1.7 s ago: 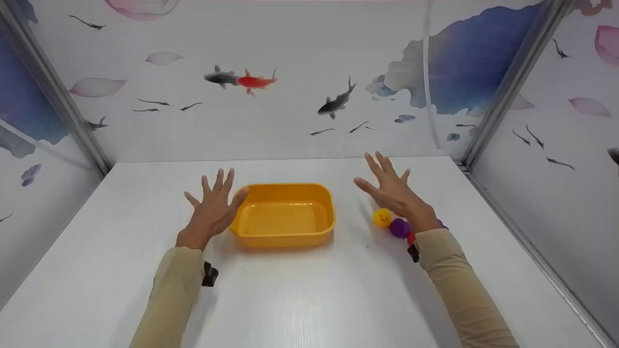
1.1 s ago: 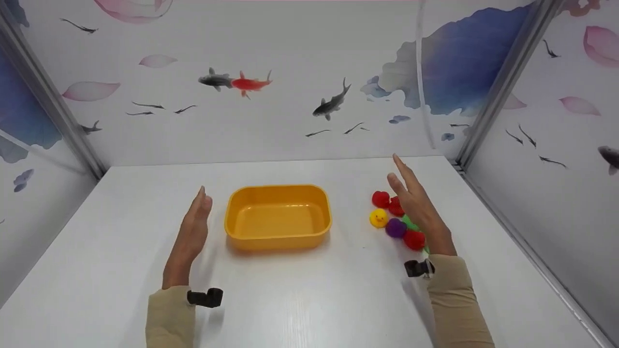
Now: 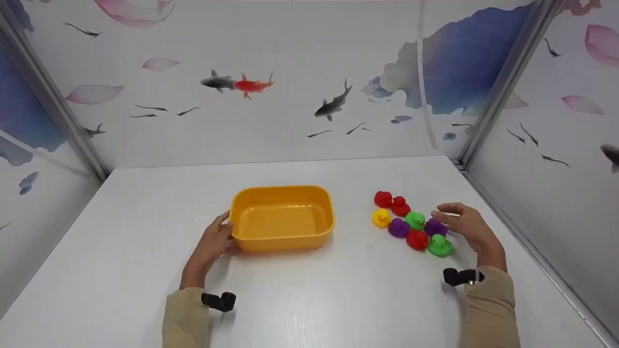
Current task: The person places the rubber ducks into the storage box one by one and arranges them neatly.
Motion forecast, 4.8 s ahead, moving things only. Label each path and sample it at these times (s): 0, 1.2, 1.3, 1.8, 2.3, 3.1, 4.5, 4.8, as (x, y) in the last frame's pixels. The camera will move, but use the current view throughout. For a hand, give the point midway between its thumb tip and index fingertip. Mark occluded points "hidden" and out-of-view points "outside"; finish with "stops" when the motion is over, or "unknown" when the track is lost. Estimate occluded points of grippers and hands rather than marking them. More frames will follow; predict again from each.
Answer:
purple rubber duck: (434, 227) (437, 221) (437, 217) (424, 201) (404, 194) (358, 199) (286, 196) (276, 196)
right hand: (436, 211) (438, 215) (439, 210) (425, 195) (409, 188) (363, 196) (291, 192) (280, 193)

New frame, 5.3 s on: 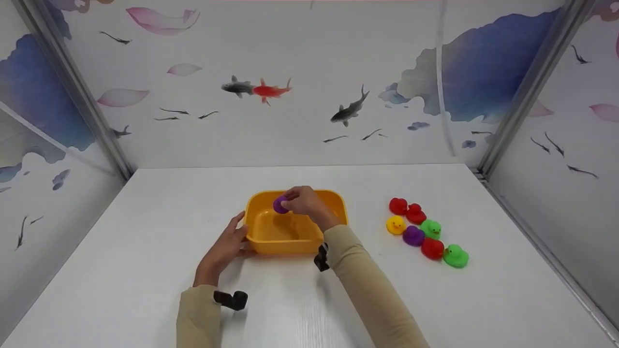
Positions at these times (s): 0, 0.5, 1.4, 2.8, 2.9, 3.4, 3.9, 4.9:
purple rubber duck: (281, 205) (271, 209) (270, 215) stops
right hand: (287, 201) (277, 207) (277, 205) (376, 183) (387, 181) (404, 187) (406, 198) (404, 205)

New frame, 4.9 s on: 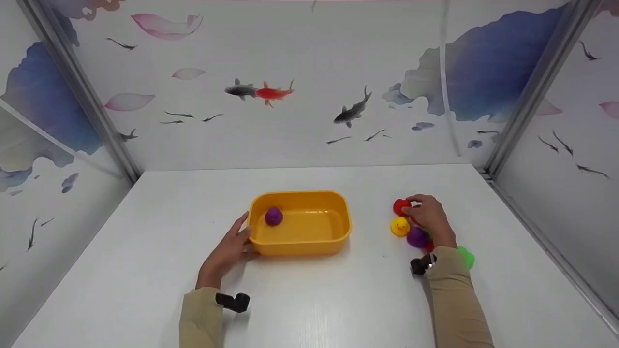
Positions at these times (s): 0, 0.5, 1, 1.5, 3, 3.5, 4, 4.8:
red rubber duck: (401, 207) (399, 197) (378, 191) (359, 193) (301, 205) (294, 211) (292, 216) (293, 216)
right hand: (408, 206) (406, 196) (386, 190) (365, 192) (305, 203) (297, 210) (296, 214) (320, 200)

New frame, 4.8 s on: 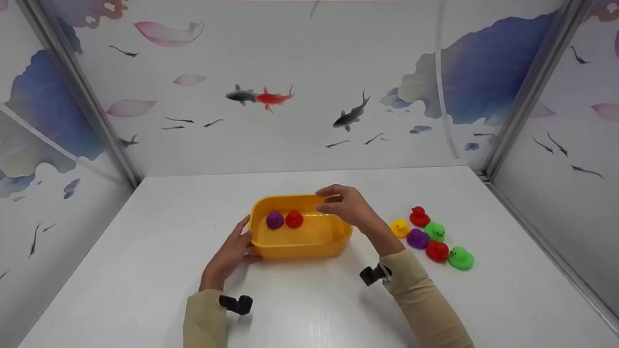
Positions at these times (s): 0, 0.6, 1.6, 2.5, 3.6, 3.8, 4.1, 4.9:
red rubber duck: (420, 217) (420, 217) (420, 217) (418, 217) (410, 199) (400, 197) (386, 195) (346, 202)
right hand: (321, 202) (370, 188) (425, 197) (421, 209) (414, 193) (405, 190) (390, 188) (349, 198)

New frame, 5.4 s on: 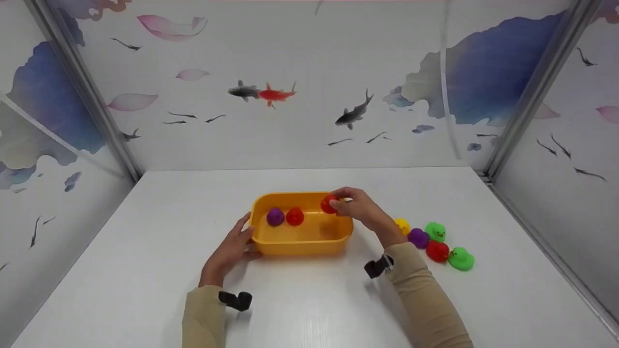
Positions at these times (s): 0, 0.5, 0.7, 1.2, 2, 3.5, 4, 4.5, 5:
red rubber duck: (329, 204) (318, 206) (317, 208) (312, 217) stops
right hand: (333, 201) (321, 203) (320, 207) (317, 215) (331, 206) (408, 213) (405, 222) stops

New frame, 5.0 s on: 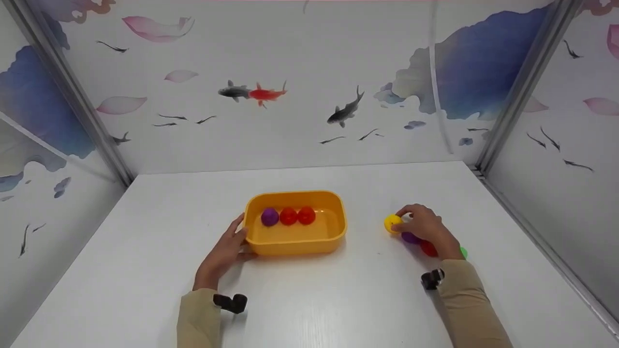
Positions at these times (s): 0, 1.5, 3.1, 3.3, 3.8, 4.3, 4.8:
yellow rubber duck: (393, 224) (350, 198) hidden (324, 211) stops
right hand: (397, 222) (354, 197) unknown

